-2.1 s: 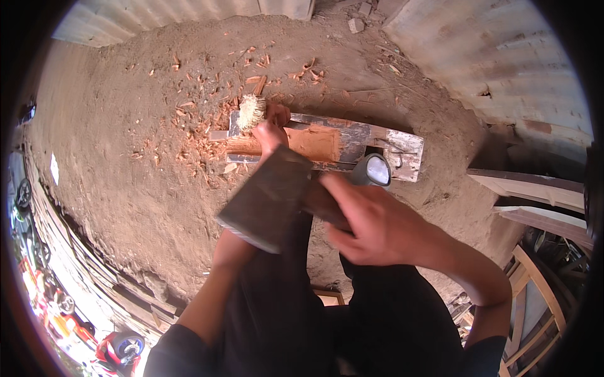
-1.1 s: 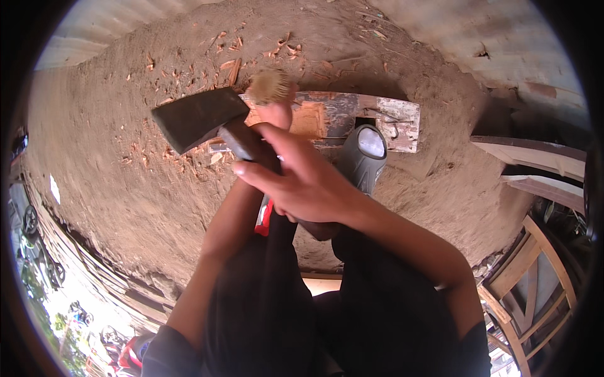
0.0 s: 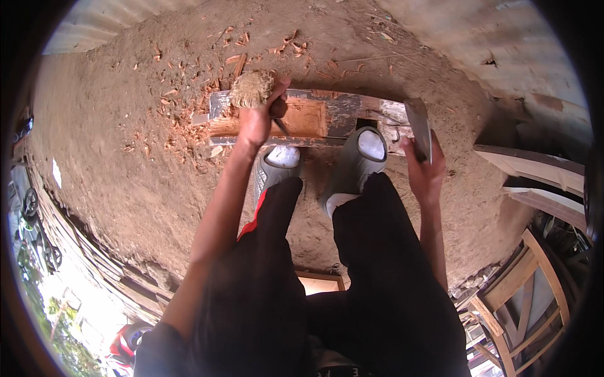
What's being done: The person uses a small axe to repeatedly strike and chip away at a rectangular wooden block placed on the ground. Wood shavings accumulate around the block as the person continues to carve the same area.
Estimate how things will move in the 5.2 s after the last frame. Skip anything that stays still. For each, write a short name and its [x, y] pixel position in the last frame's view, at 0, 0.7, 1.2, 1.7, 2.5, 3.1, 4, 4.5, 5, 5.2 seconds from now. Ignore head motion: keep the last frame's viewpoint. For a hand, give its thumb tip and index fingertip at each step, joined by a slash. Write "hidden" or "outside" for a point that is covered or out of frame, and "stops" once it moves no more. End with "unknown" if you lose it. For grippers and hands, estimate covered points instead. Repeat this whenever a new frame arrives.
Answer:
small axe with dark handle: [420, 137] [394, 113] [412, 136] [452, 152] [454, 177] [443, 199] [451, 194] [464, 195] [446, 194] [464, 202]
chisel with frayed wooden handle: [261, 100] [278, 97] [305, 99] [374, 131] [384, 154] [386, 154] [388, 149] stops
hollowed rectangular wooden block: [313, 119] [319, 117] [332, 122] [337, 121] stops
left hand: [289, 81]/[283, 99] [298, 84]/[287, 97] [330, 85]/[320, 98] [396, 134]/[392, 129] [396, 168]/[392, 153] [399, 169]/[394, 156] [402, 161]/[397, 149] [397, 160]/[397, 150] [392, 162]/[394, 151] [392, 160]/[397, 150]
right hand: [409, 141]/[413, 139] [391, 122]/[402, 116] [407, 143]/[417, 134] [426, 149]/[426, 150] [429, 194]/[430, 188] [421, 206]/[426, 196] [420, 196]/[428, 184] [426, 202]/[434, 186] [421, 199]/[431, 183] [428, 200]/[434, 188]

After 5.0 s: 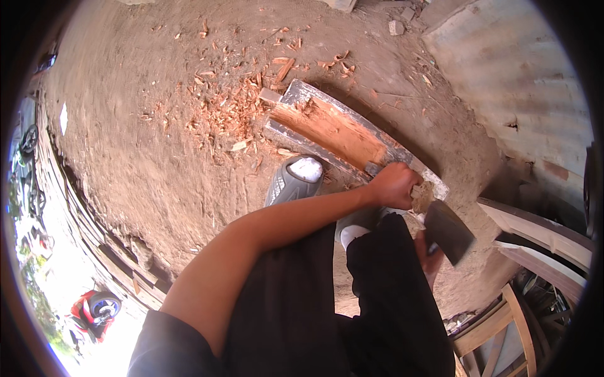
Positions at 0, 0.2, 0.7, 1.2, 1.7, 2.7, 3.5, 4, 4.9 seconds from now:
small axe with dark handle: [445, 235] [461, 244] [437, 230] [462, 246] [438, 235] [451, 237] [438, 228] [456, 236] [487, 243]
right hand: [423, 236]/[434, 223] [430, 237]/[436, 228] [423, 232]/[429, 226] [426, 235]/[432, 231] [417, 235]/[428, 224] [421, 229]/[426, 224] [422, 231]/[424, 235] [426, 227]/[427, 227] [464, 240]/[457, 240]

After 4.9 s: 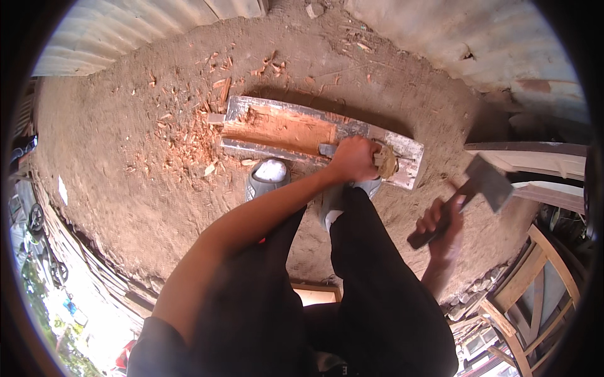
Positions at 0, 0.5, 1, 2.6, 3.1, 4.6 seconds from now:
small axe with dark handle: [477, 190] [434, 176] [452, 181] [427, 199] [418, 191] [436, 193]
chisel with frayed wooden handle: [366, 158] [364, 160] [367, 160] [361, 164] [357, 161] [354, 162]
left hand: [373, 166]/[370, 157] [372, 167]/[370, 160] [374, 170]/[374, 162] [368, 174]/[364, 162] [368, 173]/[362, 159] [356, 177]/[367, 160]
right hand: [447, 194]/[441, 197] [407, 204]/[409, 203] [420, 206]/[423, 205] [392, 220]/[397, 212] [393, 219]/[397, 216] [392, 215]/[398, 210]

